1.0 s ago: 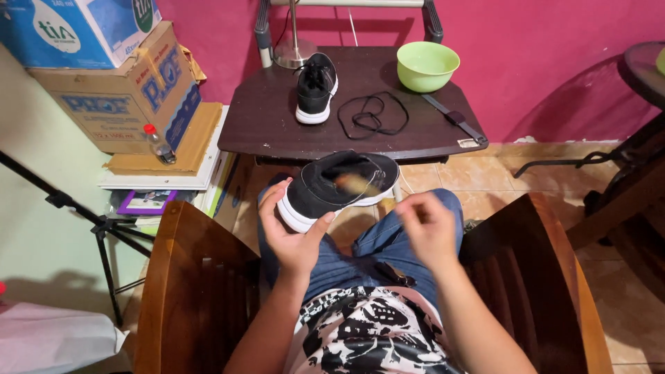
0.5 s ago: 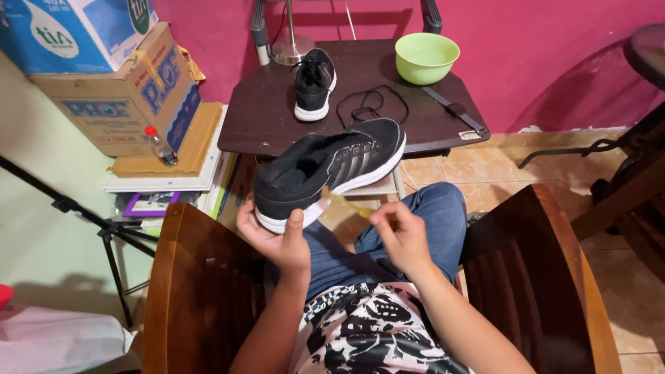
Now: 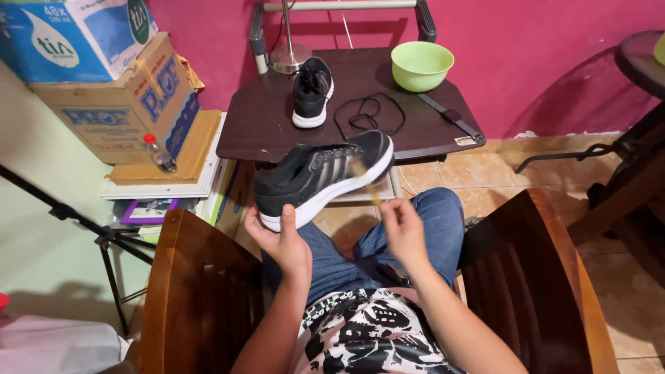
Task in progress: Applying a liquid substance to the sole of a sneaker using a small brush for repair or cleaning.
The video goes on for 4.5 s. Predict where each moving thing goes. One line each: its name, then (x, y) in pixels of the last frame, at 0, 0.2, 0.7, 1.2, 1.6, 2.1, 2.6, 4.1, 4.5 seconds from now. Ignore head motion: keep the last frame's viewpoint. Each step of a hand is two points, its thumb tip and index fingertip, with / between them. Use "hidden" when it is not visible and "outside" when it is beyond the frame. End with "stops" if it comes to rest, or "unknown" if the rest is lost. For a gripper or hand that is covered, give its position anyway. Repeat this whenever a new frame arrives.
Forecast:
black unlaced sneaker with white sole: (322, 179) (314, 181) (317, 186) (317, 187) (320, 188) (321, 186) (321, 179) (360, 202) (350, 201)
yellow toothbrush: (369, 187) (367, 188) (361, 193) (368, 185) (358, 188) (365, 177) (370, 190) (412, 183) (424, 176)
left hand: (292, 204)/(260, 205) (292, 204)/(260, 211) (292, 203)/(267, 213) (296, 201)/(264, 206) (297, 200)/(268, 204) (307, 203)/(267, 198) (309, 246)/(249, 218) (330, 269)/(316, 269) (324, 263)/(297, 262)
right hand: (384, 205)/(383, 209) (380, 210)/(380, 210) (372, 218)/(373, 216) (379, 208)/(376, 199) (377, 209)/(372, 200) (380, 206)/(379, 188) (397, 218)/(388, 205) (440, 211)/(428, 198) (454, 203)/(442, 189)

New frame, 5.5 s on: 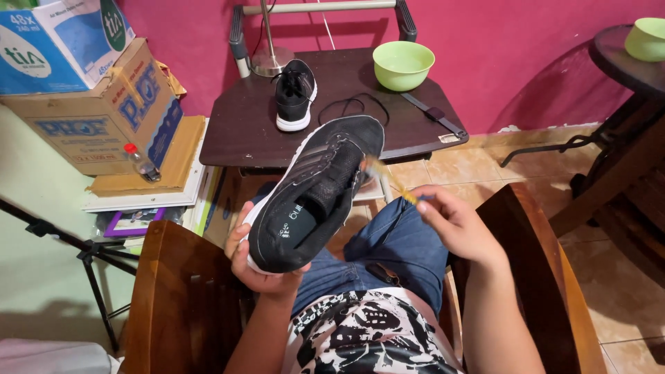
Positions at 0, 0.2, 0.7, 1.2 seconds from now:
black unlaced sneaker with white sole: (317, 190) (315, 187) (303, 180) (262, 181)
yellow toothbrush: (392, 181) (383, 182) (364, 177) (370, 186)
left hand: (312, 269)/(244, 245) (303, 268)/(234, 241) (284, 224)/(229, 217) (245, 211)/(212, 221)
right hand: (424, 207)/(410, 194) (410, 214)/(396, 202) (382, 206)/(376, 198) (379, 208)/(373, 211)

